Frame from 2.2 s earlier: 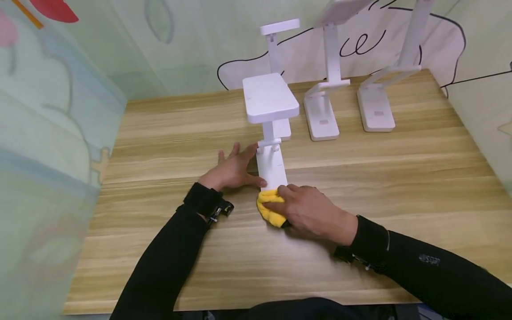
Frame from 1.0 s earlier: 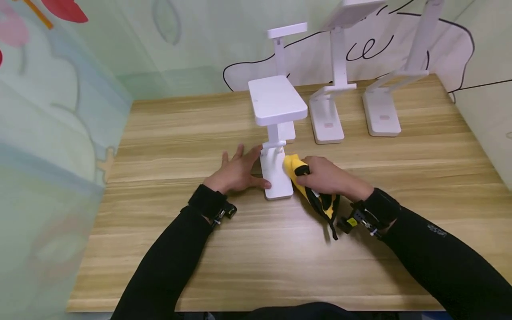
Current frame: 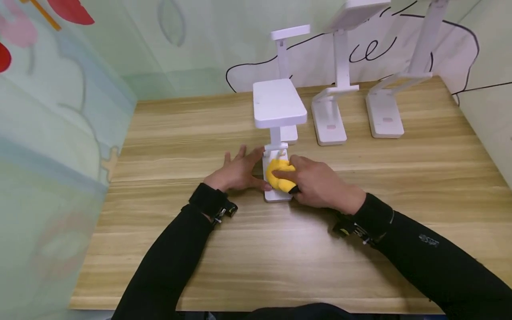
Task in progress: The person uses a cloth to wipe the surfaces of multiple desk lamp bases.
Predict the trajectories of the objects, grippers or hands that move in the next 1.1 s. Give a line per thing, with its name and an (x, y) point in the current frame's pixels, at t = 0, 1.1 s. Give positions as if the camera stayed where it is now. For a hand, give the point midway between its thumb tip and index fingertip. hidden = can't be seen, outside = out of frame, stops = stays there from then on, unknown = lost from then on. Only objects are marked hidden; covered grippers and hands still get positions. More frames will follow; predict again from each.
yellow and black cloth: (282, 176) (311, 166)
right hand: (291, 181) (316, 169)

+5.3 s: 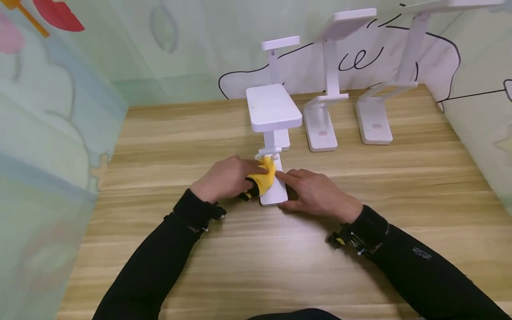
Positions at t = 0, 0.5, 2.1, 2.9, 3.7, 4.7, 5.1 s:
yellow and black cloth: (261, 180) (236, 149) hidden (262, 191) (246, 174) (238, 182) (261, 180)
left hand: (264, 178) (243, 152) unknown
right hand: (284, 189) (283, 189) (278, 188) (279, 184) (280, 183) (278, 182) (283, 176)

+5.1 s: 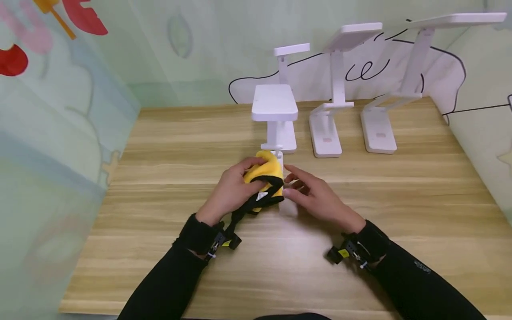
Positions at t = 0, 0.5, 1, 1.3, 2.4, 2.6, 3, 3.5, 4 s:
yellow and black cloth: (266, 181) (299, 185) (317, 180) (316, 181) (309, 185) (308, 186) (307, 187) (306, 187) hidden
white folding desk lamp: (272, 141) (272, 141) (276, 141) (276, 141) (246, 128) (238, 118) (233, 104) (230, 95) (230, 95)
left hand: (272, 173) (300, 174) (293, 190) (293, 190) (266, 175) (259, 164) (254, 150) (251, 140) unknown
right hand: (287, 179) (304, 184) (325, 176) (323, 177) (319, 180) stops

